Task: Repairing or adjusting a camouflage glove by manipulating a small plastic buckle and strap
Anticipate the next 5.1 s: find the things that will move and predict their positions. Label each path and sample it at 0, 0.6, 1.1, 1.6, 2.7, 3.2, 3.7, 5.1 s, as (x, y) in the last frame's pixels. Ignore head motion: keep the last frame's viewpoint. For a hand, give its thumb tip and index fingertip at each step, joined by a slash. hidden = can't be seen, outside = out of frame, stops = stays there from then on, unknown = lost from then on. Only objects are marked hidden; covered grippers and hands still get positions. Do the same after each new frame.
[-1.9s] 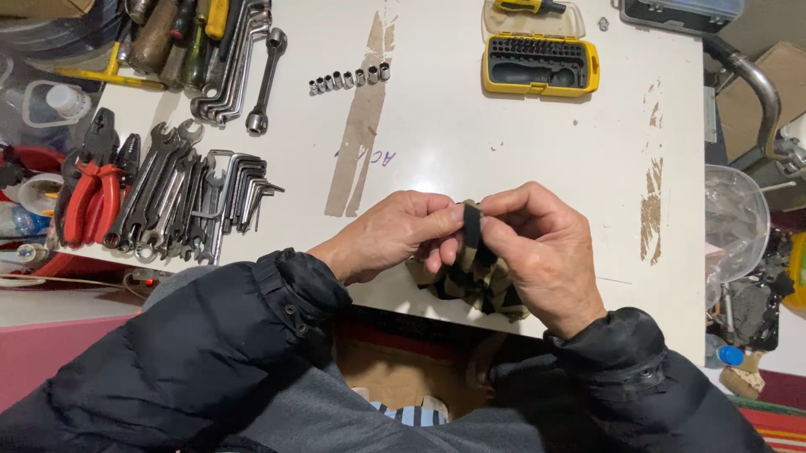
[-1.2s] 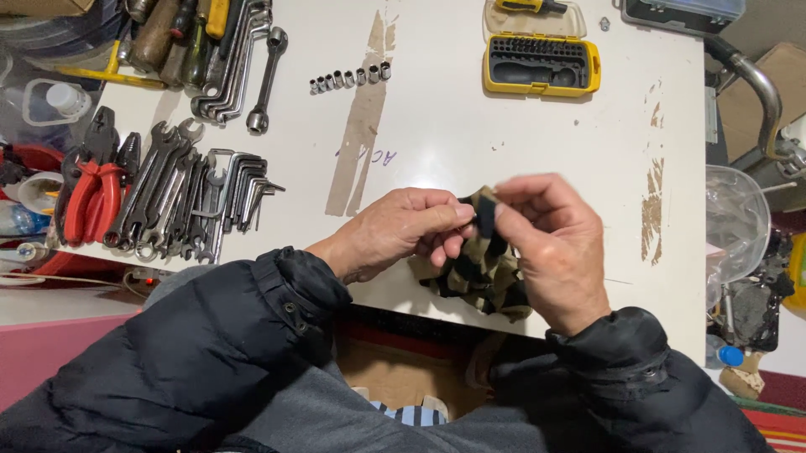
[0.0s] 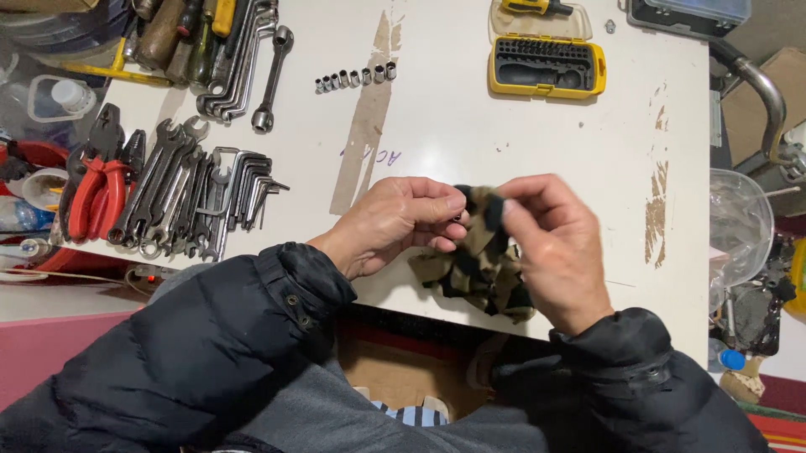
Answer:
camouflage cloth: (482, 260) (470, 264) (483, 264) (473, 264) (482, 264) (474, 268) (469, 268) (464, 270)
left hand: (462, 199)/(464, 203) (467, 211)/(471, 206) (466, 213)/(475, 214) (460, 219)/(465, 219) (470, 208)/(479, 209) (465, 205)/(474, 208) stops
right hand: (508, 204)/(498, 190) (465, 222)/(465, 194) (494, 209)/(488, 192) (469, 221)/(469, 207) (502, 202)/(499, 192) (478, 214)/(478, 200) (485, 208)/(476, 199) (479, 210)/(466, 209)

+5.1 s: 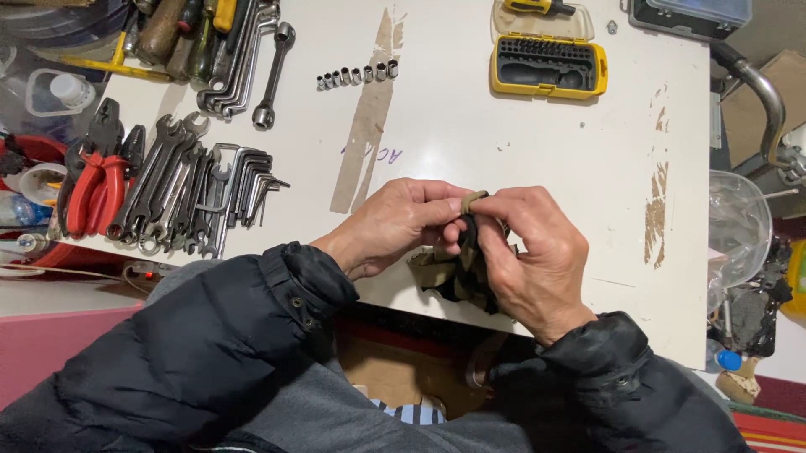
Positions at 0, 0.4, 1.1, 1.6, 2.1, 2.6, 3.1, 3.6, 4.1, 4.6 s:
left hand: (462, 204)/(479, 202) (466, 207)/(473, 199) (463, 212)/(466, 212) (463, 207)/(461, 228) (467, 211)/(459, 231) (469, 219)/(465, 224) (469, 213)/(459, 237) (468, 213)/(459, 229) (470, 211)/(462, 223) (462, 219)/(461, 233)
right hand: (482, 208)/(469, 207) (487, 206)/(478, 193) (482, 215)/(484, 201) (484, 221)/(483, 209) (485, 226)/(485, 213) (488, 223)/(491, 211) (476, 230)/(477, 214) (486, 221)/(489, 209) (485, 220)/(487, 210) (482, 226)/(479, 216)

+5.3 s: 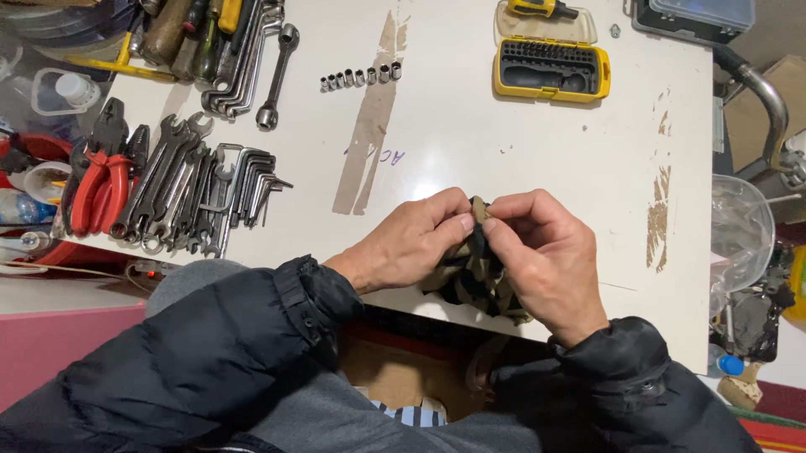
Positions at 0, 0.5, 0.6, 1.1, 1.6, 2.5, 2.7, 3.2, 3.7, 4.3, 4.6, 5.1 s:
small chrome socket: hidden hidden hidden hidden hidden hidden (473, 210) (483, 212) (480, 215) (478, 219) (478, 223) (475, 226)
left hand: (470, 216)/(468, 230) (474, 210)/(470, 233) (474, 210)/(471, 226) (466, 215)/(465, 236) (463, 206)/(465, 224) (472, 200)/(475, 210) (471, 197)/(474, 204) (476, 209)/(477, 204) (475, 216)/(479, 206) (474, 217)/(477, 212) (474, 220)/(483, 214) (463, 222)/(470, 228)
right hand: (489, 224)/(490, 213) (493, 222)/(491, 210) (494, 219)/(496, 209) (480, 229)/(480, 217) (486, 222)/(484, 205) (477, 224)/(478, 201) (486, 219)/(488, 204) (486, 223)/(490, 216) (483, 224)/(481, 206) (485, 227)/(481, 216) (487, 236)/(481, 216) (489, 230)/(479, 232)

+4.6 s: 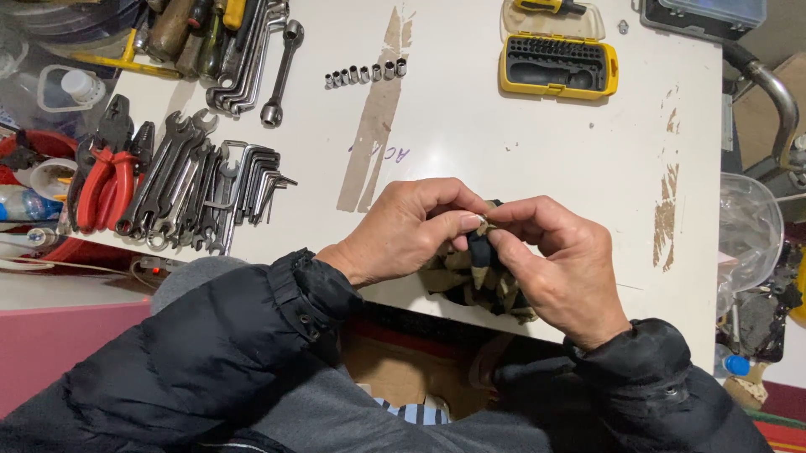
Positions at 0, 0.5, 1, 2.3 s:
small chrome socket: (482, 223) (479, 226) (486, 236) (472, 209)
left hand: (479, 220)/(487, 213) (468, 222)/(474, 228) (484, 229)/(487, 233) (470, 187)/(469, 215)
right hand: (492, 235)/(486, 215) (494, 230)/(484, 231) (492, 247)/(505, 231) (524, 210)/(518, 183)

